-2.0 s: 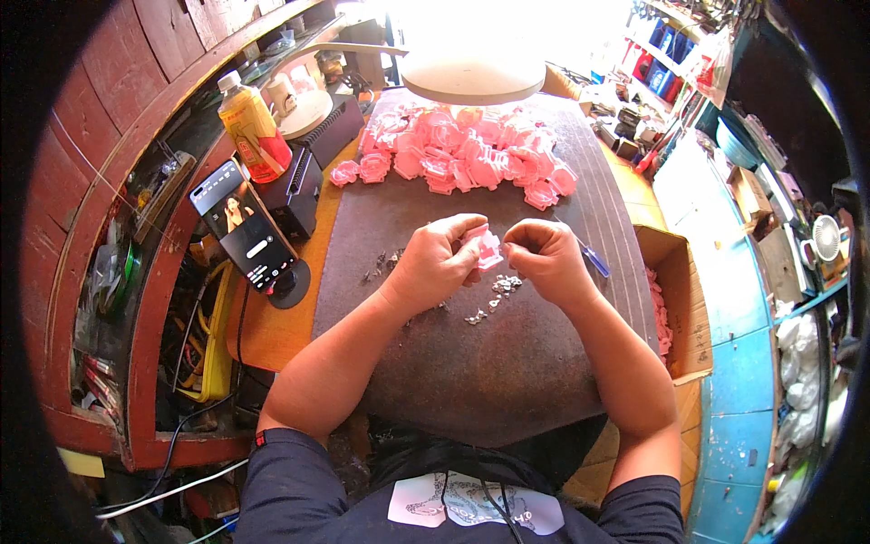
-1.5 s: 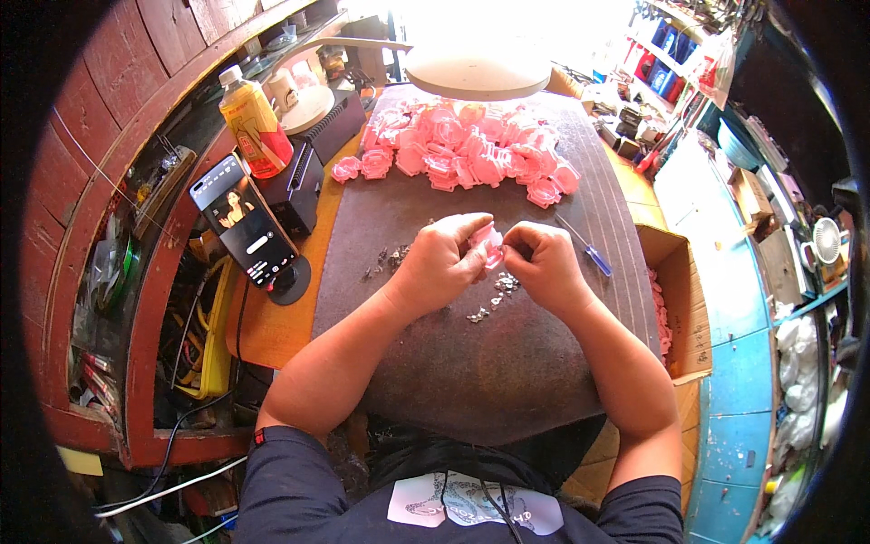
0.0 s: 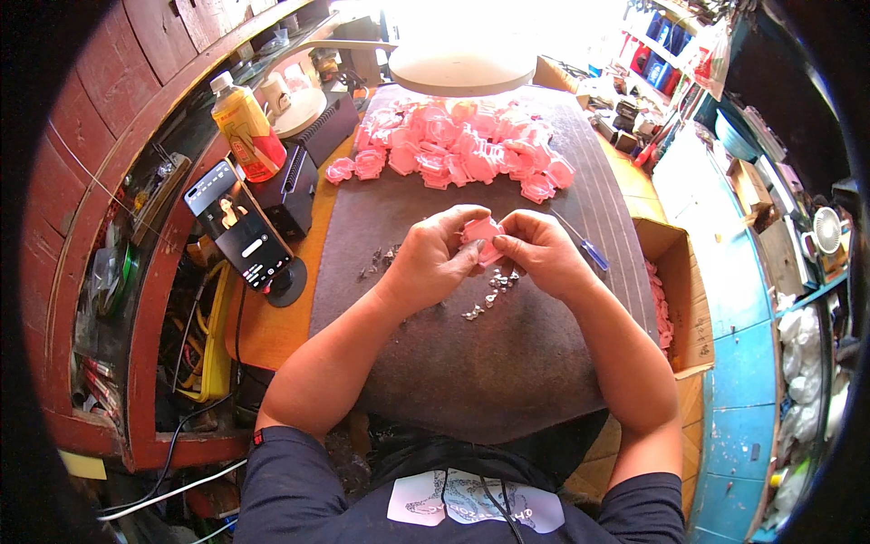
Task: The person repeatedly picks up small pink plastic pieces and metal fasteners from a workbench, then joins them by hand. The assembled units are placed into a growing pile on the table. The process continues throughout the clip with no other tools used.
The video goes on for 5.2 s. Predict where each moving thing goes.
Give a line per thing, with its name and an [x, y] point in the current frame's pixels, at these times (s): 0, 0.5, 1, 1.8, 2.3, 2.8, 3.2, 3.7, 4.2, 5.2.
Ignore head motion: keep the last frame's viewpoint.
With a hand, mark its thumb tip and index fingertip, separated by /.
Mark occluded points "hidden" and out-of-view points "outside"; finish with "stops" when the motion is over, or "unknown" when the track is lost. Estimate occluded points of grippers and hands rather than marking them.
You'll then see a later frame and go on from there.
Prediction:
pink plastic piece: [481, 241] [476, 241] [476, 245] [474, 243] [482, 239] [480, 234] [446, 200] [440, 206] [444, 209] hidden
left hand: [480, 245]/[487, 214] [477, 250]/[480, 218] [477, 252]/[479, 224] [474, 250]/[477, 228] [479, 243]/[485, 218] [479, 238]/[484, 215] [447, 207]/[442, 176] [444, 207]/[437, 183] [449, 210]/[442, 187] [467, 257]/[467, 248]
right hand: [490, 238]/[492, 241] [490, 241]/[487, 241] [487, 248]/[486, 245] [484, 246]/[485, 245] [487, 248]/[483, 243] [489, 241]/[483, 235] [475, 247]/[477, 236] [472, 249]/[474, 243] [464, 245]/[465, 235] [480, 248]/[483, 246]

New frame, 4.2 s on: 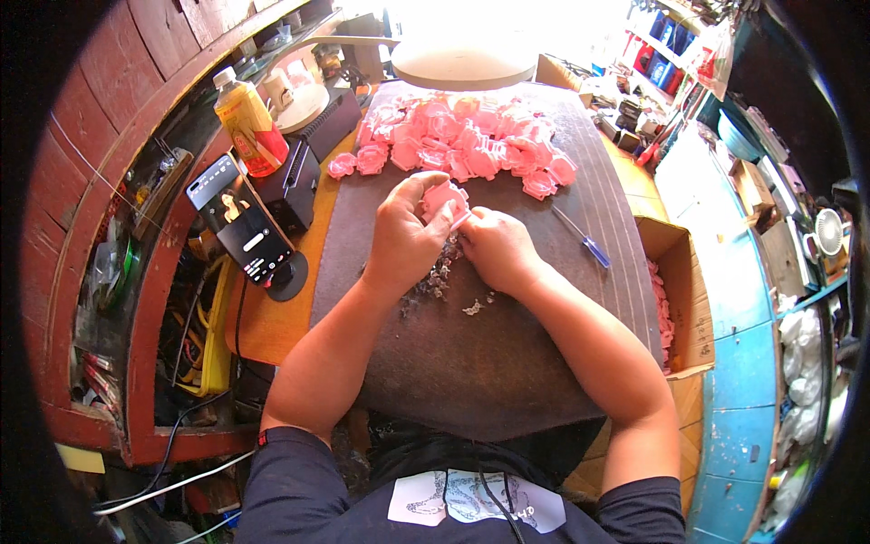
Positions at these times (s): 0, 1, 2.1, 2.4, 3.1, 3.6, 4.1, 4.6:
pink plastic piece: [444, 204] hidden [480, 227] [477, 227] [480, 221] [476, 224] [497, 200] hidden
pink plastic piece: [438, 173] [438, 173] [438, 173] [438, 173] [438, 173] [438, 173] [438, 173] [462, 184]
left hand: [450, 205]/[443, 182] [468, 253]/[468, 244] [472, 234]/[476, 205] [467, 229]/[475, 202] [471, 229]/[479, 195] [477, 230]/[478, 201] [465, 214]/[459, 184] [460, 176]/[451, 157]
right hand: [465, 241]/[466, 231] [481, 243]/[483, 242] [486, 242]/[488, 241] [483, 242]/[488, 239] [497, 223]/[500, 217] [484, 235]/[479, 234] [511, 206]/[504, 209] [501, 217]/[505, 189]

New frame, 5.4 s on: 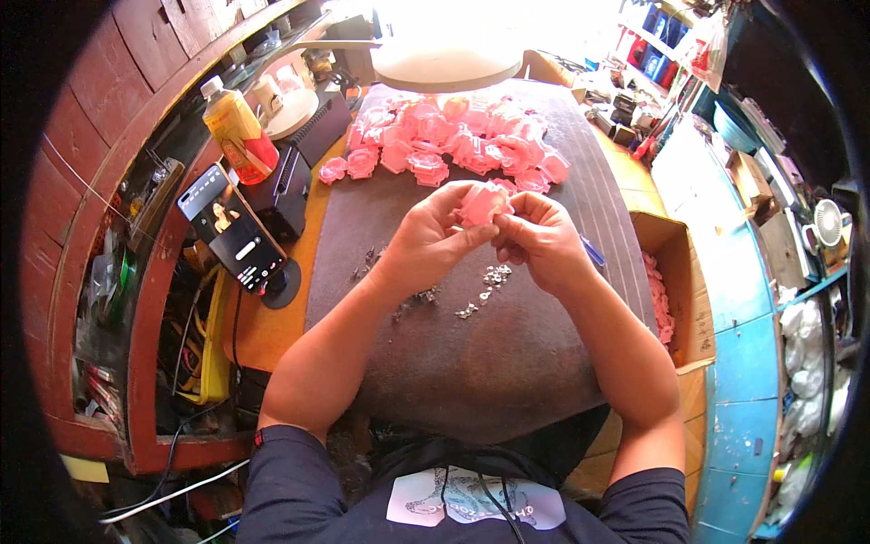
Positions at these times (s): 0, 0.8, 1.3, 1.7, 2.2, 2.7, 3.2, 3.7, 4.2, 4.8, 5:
pink plastic piece: [483, 205] [457, 206] [470, 237] [481, 262] hidden hidden hidden hidden hidden hidden hidden
left hand: [488, 225]/[485, 187] [463, 208]/[461, 181] [486, 251]/[486, 239] [487, 245]/[487, 239] [484, 247]/[482, 242] stops
right hand: [499, 212]/[499, 217] [512, 258]/[514, 255] [500, 239]/[498, 242] [500, 237]/[496, 235] [495, 243]/[494, 243] stops

